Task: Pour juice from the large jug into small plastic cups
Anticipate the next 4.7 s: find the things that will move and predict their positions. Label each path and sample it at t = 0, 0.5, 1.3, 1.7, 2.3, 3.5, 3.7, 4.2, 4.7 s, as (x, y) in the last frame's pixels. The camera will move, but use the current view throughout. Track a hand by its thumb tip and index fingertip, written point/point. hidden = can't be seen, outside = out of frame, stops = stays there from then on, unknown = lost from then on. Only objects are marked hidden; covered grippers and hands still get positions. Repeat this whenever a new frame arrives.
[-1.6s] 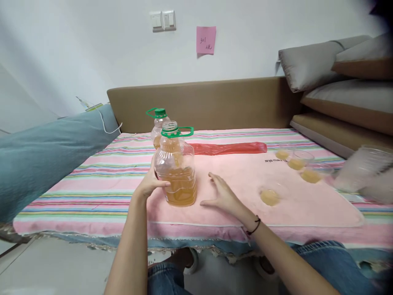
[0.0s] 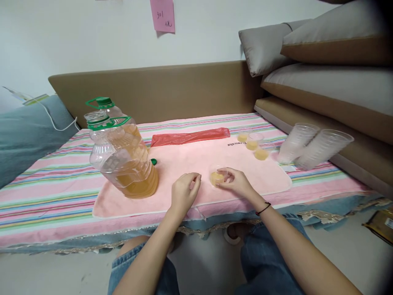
small clear plastic cup: (217, 177) (215, 180) (254, 167) (272, 166) (273, 162) stops
small clear plastic cup: hidden hidden hidden hidden hidden (305, 128) (304, 129) (297, 119) (229, 165)
left hand: (199, 177)/(201, 179) (196, 177)/(199, 181) (210, 189)/(210, 187) (223, 208)/(225, 209) (222, 208)/(222, 213) (299, 149)/(291, 129) (298, 150)/(291, 126) (311, 131)/(297, 105) (233, 169)/(223, 143)
right hand: (217, 183)/(217, 172) (214, 187)/(214, 175) (251, 170)/(256, 163) (269, 168)/(276, 163) (270, 162)/(278, 159) (311, 155)/(300, 153) (310, 151)/(299, 148) (313, 153)/(302, 148) (311, 156)/(303, 150)

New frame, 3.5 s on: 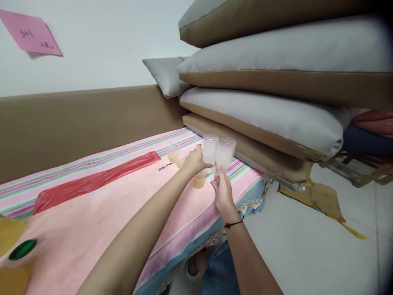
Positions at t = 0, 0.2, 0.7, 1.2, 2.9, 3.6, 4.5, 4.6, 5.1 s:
large uncapped juice jug with green handle: (9, 279) (9, 279) (9, 279) (9, 279) outside outside (75, 282) (94, 268) (156, 258)
small clear plastic cup: (210, 147) (210, 148) (195, 144) (144, 215) (137, 239) stops
left hand: (212, 166)/(203, 148) (212, 167)/(203, 146) (208, 152)/(194, 130) (140, 226)/(133, 188) outside unknown
right hand: (219, 170)/(216, 167) (218, 167)/(214, 163) (219, 168)/(216, 163) (211, 178)/(210, 169) outside outside outside/(146, 253) outside/(162, 253) outside/(213, 263)

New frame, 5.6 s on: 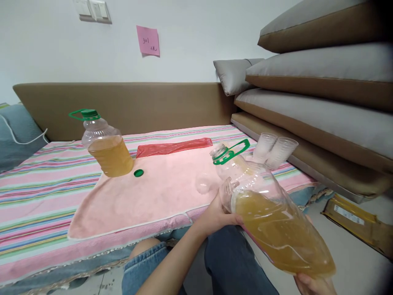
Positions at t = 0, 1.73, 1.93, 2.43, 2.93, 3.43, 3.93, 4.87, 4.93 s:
large uncapped juice jug with green handle: (270, 213) (293, 230) (293, 230) (292, 229) (291, 228) (289, 228) stops
left hand: (244, 223)/(236, 176) (241, 208)/(239, 184) (239, 208)/(238, 184) (235, 207)/(236, 186) (234, 206)/(235, 188) stops
right hand: (296, 263)/(308, 221) (316, 272)/(352, 226) (321, 276)/(355, 227) (323, 280)/(348, 227) (324, 280)/(349, 225) (318, 277)/(349, 223) (326, 280)/(352, 225) (314, 272)/(351, 221) (319, 275)/(351, 222)

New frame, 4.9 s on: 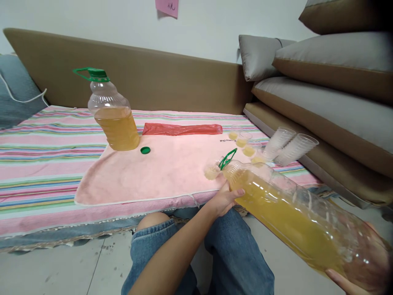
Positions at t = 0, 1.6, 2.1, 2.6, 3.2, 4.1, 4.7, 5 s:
large uncapped juice jug with green handle: (298, 220) (297, 219) (284, 209) (263, 192) (134, 160) (123, 148) (117, 141) (117, 141)
left hand: (245, 191)/(246, 176) (246, 190)/(246, 175) (242, 188)/(242, 169) (223, 209)/(216, 149) (118, 178)/(118, 144) (113, 156)/(104, 126) (75, 143)/(43, 127) (141, 153)/(140, 153)

